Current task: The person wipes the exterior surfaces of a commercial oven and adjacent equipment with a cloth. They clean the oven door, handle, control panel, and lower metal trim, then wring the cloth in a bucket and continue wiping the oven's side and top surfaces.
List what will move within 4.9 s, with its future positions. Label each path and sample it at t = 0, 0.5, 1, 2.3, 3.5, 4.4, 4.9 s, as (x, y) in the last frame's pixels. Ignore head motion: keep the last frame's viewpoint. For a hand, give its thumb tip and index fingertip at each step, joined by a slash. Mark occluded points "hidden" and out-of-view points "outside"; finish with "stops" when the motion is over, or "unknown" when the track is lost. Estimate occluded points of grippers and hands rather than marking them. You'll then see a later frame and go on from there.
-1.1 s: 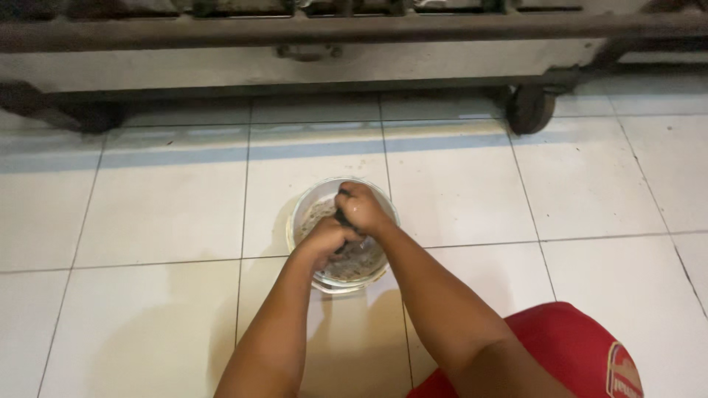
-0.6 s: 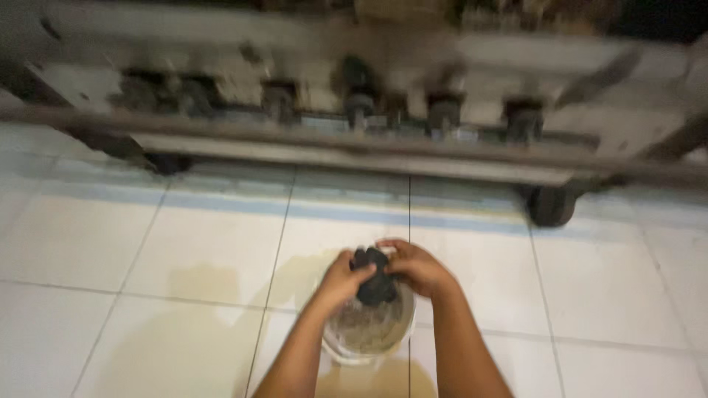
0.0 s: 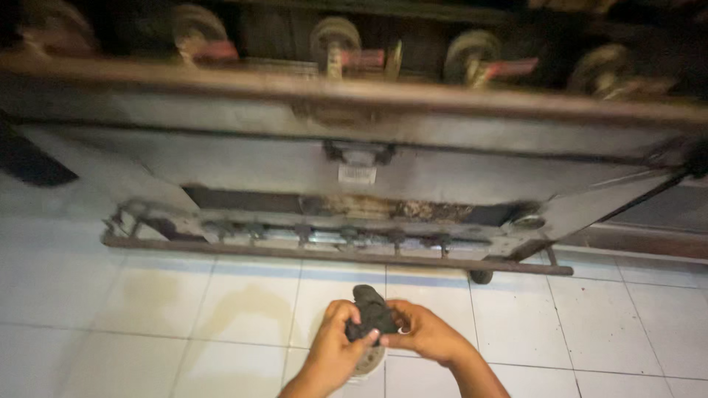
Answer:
dark grey-green cleaning cloth: (371, 313) (334, 330) (337, 342) (494, 59) outside outside hidden
left hand: (378, 330)/(361, 317) (340, 347)/(333, 296) (308, 285)/(289, 288) (464, 87)/(475, 26) unknown
right hand: (387, 337)/(382, 311) (367, 320)/(358, 298) (365, 291)/(361, 287) (408, 155)/(467, 65) outside outside unknown

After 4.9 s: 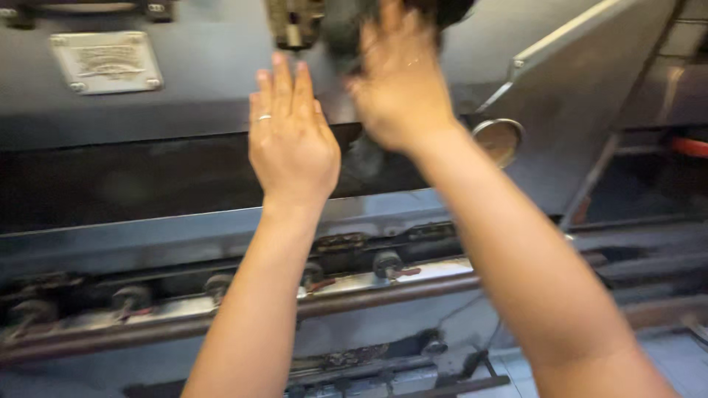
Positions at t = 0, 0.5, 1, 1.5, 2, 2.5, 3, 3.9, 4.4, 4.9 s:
dark grey-green cleaning cloth: (371, 39) (318, 87) (182, 91) (258, 69) (36, 101) outside outside outside (225, 178) (189, 193)
left hand: (316, 104)/(299, 60) (244, 128)/(209, 80) (88, 130)/(30, 92) outside outside outside outside outside outside (122, 227)/(52, 181)
right hand: (353, 87)/(374, 29) (277, 131)/(275, 67) (132, 150)/(140, 96) (245, 93)/(272, 43) (5, 154)/outside outside outside outside (183, 192)/(237, 183) (176, 231)/(162, 200)

